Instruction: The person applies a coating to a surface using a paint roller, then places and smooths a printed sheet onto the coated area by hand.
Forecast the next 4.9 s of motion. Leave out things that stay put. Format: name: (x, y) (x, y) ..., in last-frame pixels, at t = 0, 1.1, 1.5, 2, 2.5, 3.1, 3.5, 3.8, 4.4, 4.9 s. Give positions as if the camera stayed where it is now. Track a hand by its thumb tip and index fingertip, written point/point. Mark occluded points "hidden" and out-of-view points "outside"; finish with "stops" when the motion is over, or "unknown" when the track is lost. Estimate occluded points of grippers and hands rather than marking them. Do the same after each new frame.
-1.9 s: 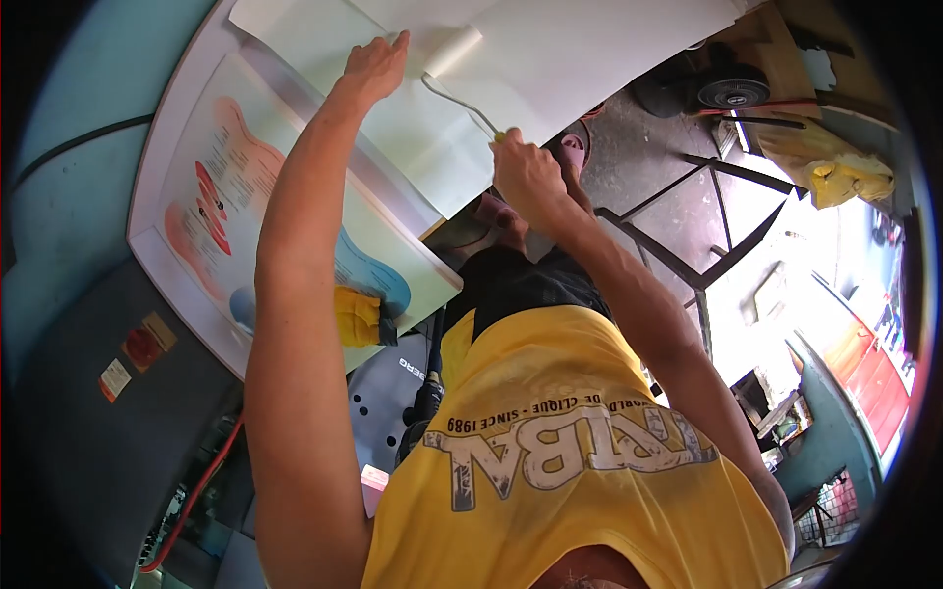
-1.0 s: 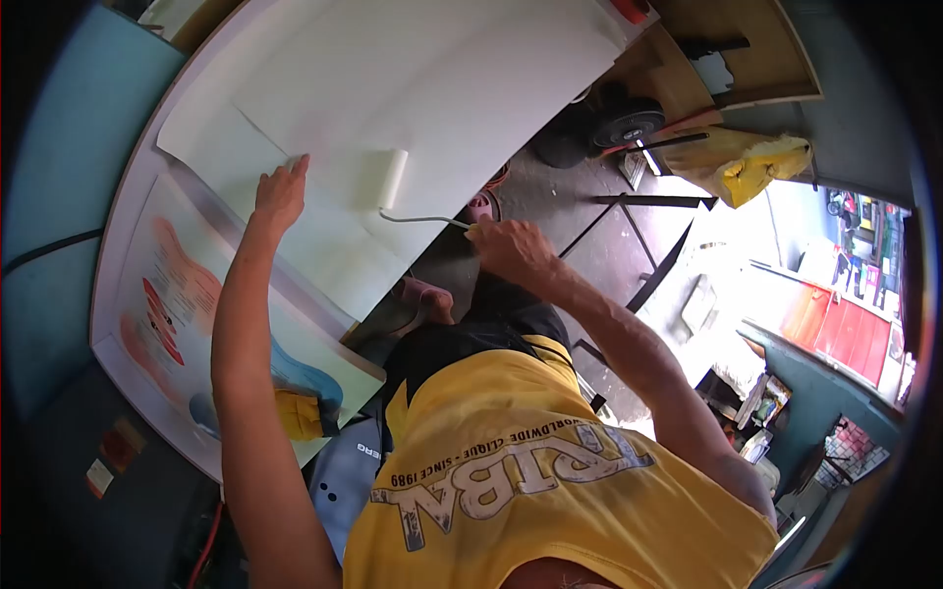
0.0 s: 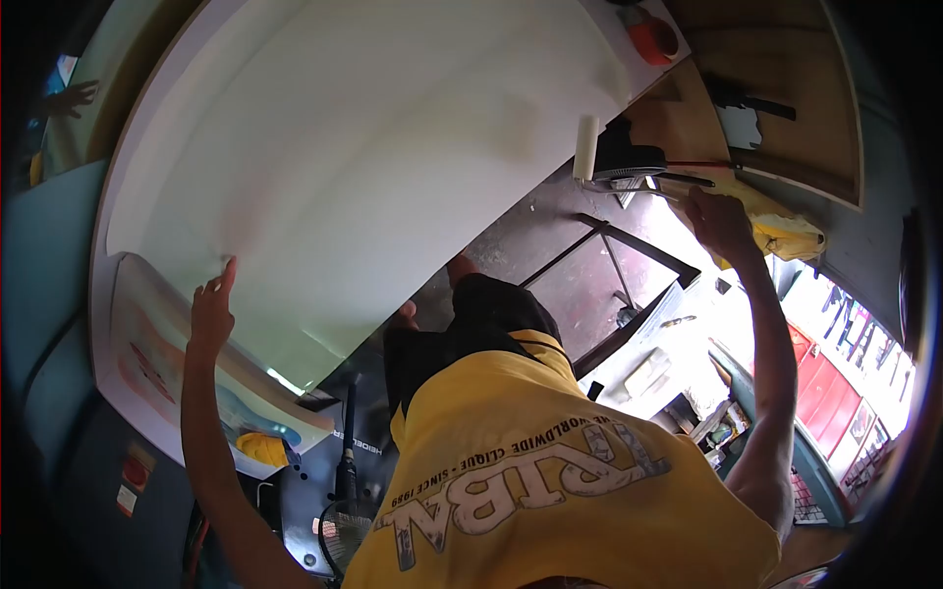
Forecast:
small paint roller: (619, 180) (632, 412) (621, 410) (615, 431) hidden hidden hidden hidden hidden hidden
white sheet with blue and orange print: (354, 191) (354, 191) (354, 191) (354, 191) (366, 149) (379, 179) (359, 159) (324, 99) (339, 131) (344, 156)
left hand: (217, 307)/(231, 258) (225, 294)/(222, 261) (241, 346)/(235, 324) (261, 392)/(263, 376) (308, 357)/(306, 343) (292, 356)/(315, 345) (199, 388)/(210, 348) (219, 257)/(182, 256) (305, 233)/(278, 209) (289, 327)/(249, 321)
right hand: (682, 202)/(691, 200) (614, 433)/(606, 434) (596, 418)/(598, 422) (573, 385)/(587, 380) (582, 161)/(569, 164) (597, 135)/(578, 143) (602, 14)/outside (365, 30)/outside (370, 157)/(342, 122) (380, 191)/(355, 158)

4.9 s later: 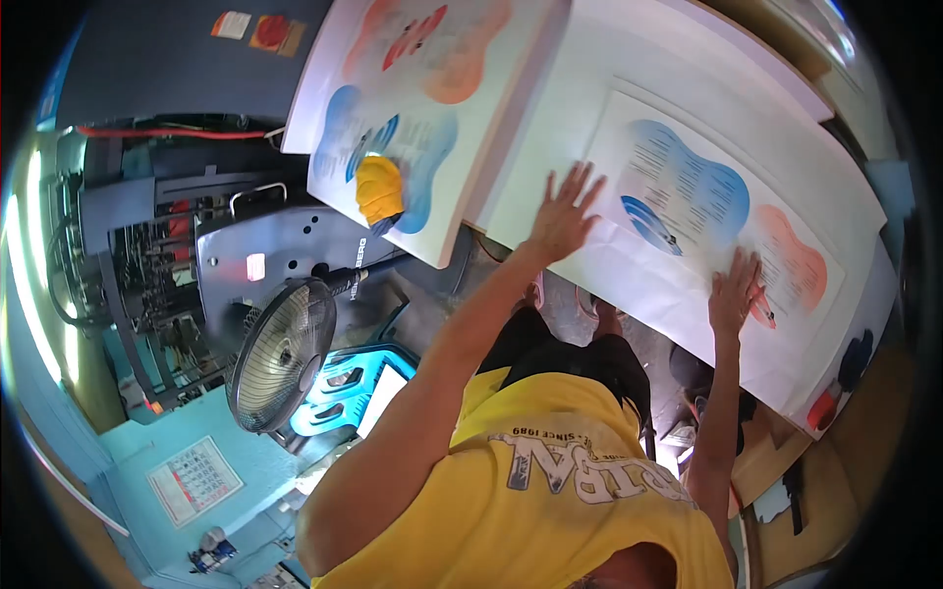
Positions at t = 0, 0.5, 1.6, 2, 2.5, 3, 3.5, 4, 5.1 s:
yellow and dark blue cloth: (380, 193) (398, 186) (683, 210) (768, 306) (798, 364) (667, 202) (801, 258) (829, 301) (729, 178)
left hand: (598, 217)/(602, 175) (402, 194)/(390, 181) (617, 169)/(633, 149) (627, 169)/(632, 149) (628, 169)/(630, 144) (612, 170)/(623, 144) (621, 165)/(627, 141) (623, 166)/(625, 141) (612, 170)/(628, 145)
right hand: (720, 273)/(742, 249) (473, 225)/(491, 195) (655, 198)/(677, 180) (773, 288)/(790, 269) (821, 347)/(830, 340) (625, 186)/(634, 159) (779, 233)/(797, 216) (842, 283)/(852, 276) (701, 156)/(720, 141)

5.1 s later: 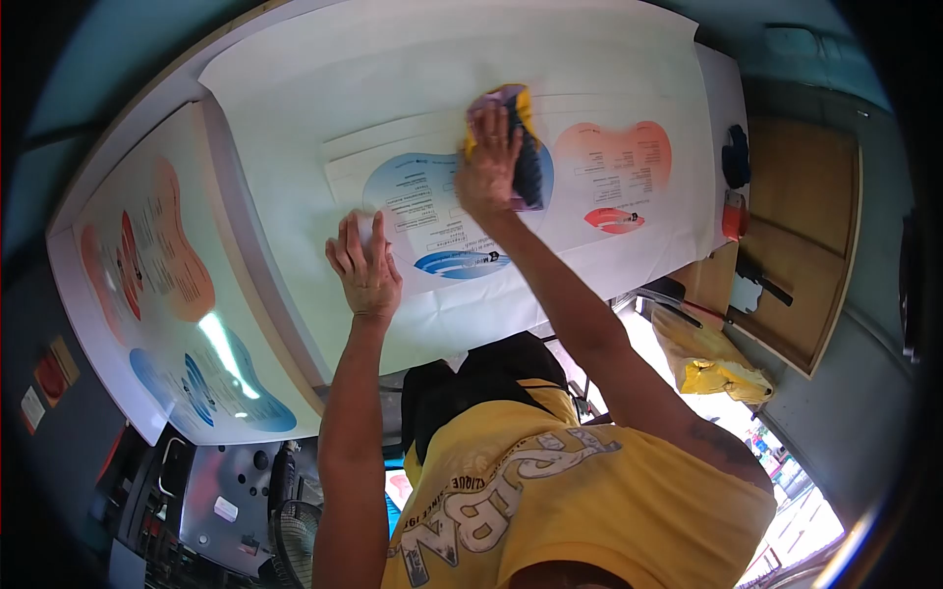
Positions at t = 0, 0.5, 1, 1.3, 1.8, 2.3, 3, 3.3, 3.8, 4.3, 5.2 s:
yellow and dark blue cloth: (508, 144) (357, 170) (452, 188) (450, 171) (587, 137) (397, 180) (414, 170) (373, 223) (399, 292) (416, 264) (689, 181)
left hand: (385, 248)/(380, 214) (386, 252)/(369, 222) (385, 248)/(368, 221) (388, 248)/(366, 224) (450, 307)/(444, 287) (448, 308)/(445, 287) (448, 308)/(445, 288) (446, 308)/(444, 290) (421, 371)/(423, 357) (389, 152)/(385, 131) (418, 165)/(402, 122)
right hand: (462, 144)/(473, 111) (339, 177)/(348, 160) (464, 223)/(455, 193) (449, 187)/(425, 161) (582, 129)/(580, 116) (385, 176)/(372, 164) (396, 168)/(366, 154) (364, 232)/(325, 230) (387, 320)/(358, 324) (374, 265)/(366, 238) (690, 164)/(699, 151)

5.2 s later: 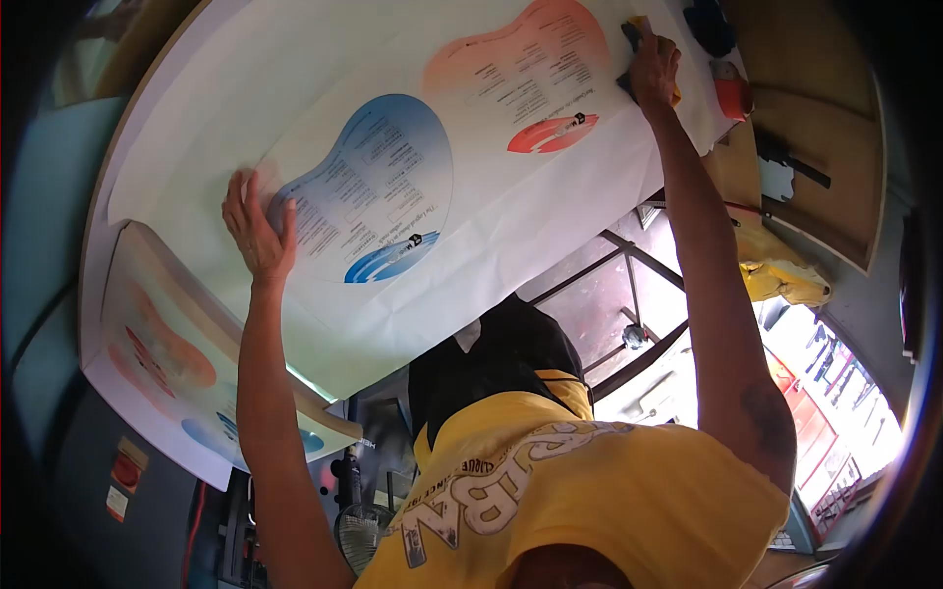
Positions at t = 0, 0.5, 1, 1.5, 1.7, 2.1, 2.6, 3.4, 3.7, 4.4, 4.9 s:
yellow and dark blue cloth: (648, 62) (371, 213) (482, 49) outside (552, 1) (528, 24) (632, 31) (558, 141) (440, 243) (377, 319) (402, 223)
left hand: (292, 195)/(255, 167) (286, 199)/(252, 171) (282, 199)/(256, 167) (283, 199)/(255, 168) (283, 200)/(253, 169) (285, 196)/(255, 166) (292, 198)/(256, 168) (291, 201)/(254, 177) (294, 200)/(256, 178) (274, 203)/(234, 180) (430, 309)/(399, 289)
right hand: (640, 42)/(645, 20) (324, 230)/(298, 207) (444, 47)/(442, 32) outside outside (499, 20)/outside (610, 2)/outside (527, 129)/(518, 102) (411, 249)/(392, 223) (363, 343)/(336, 343) (405, 235)/(369, 259)

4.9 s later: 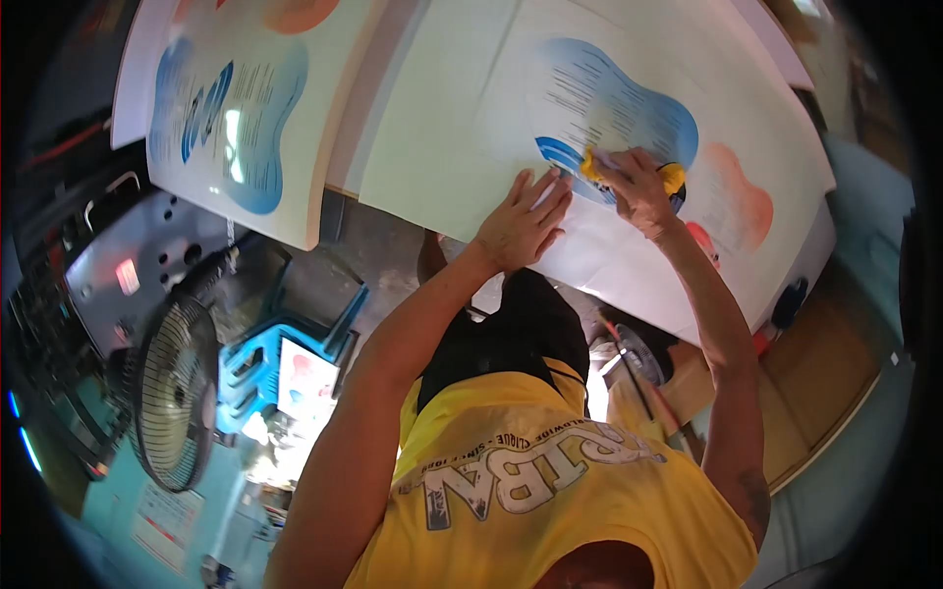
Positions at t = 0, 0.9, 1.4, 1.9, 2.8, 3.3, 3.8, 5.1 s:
yellow and dark blue cloth: (641, 177) (503, 130) (529, 34) (555, 164) (644, 187) (729, 110) (685, 204) (702, 204)
left hand: (559, 233)/(568, 197) (512, 213)/(522, 185) (510, 214)/(518, 185) (518, 223)/(535, 195) (583, 232)/(591, 204) (581, 230)/(596, 201) (635, 190)/(650, 153) (651, 198)/(656, 158)
right hand: (616, 180)/(596, 159) (495, 151)/(472, 143) (524, 37)/(493, 20) (527, 172)/(516, 157) (603, 174)/(612, 152) (694, 75)/(705, 58) (651, 182)/(662, 162) (681, 176)/(694, 158)

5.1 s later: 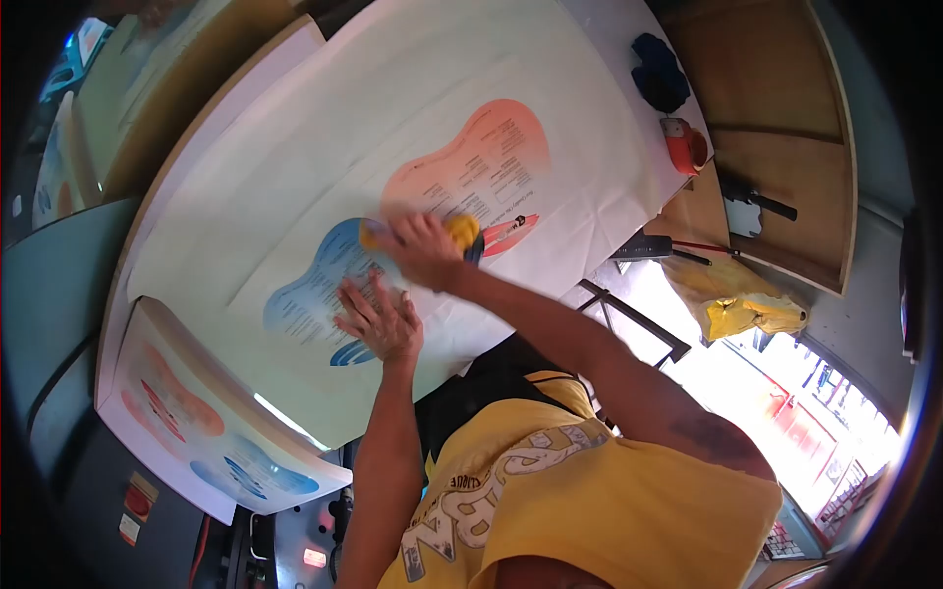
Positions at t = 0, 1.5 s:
yellow and dark blue cloth: (430, 237) (632, 191)
left hand: (405, 291)/(370, 270) (313, 393)/(293, 398)
right hand: (394, 251)/(380, 230) (546, 131)/(578, 120)

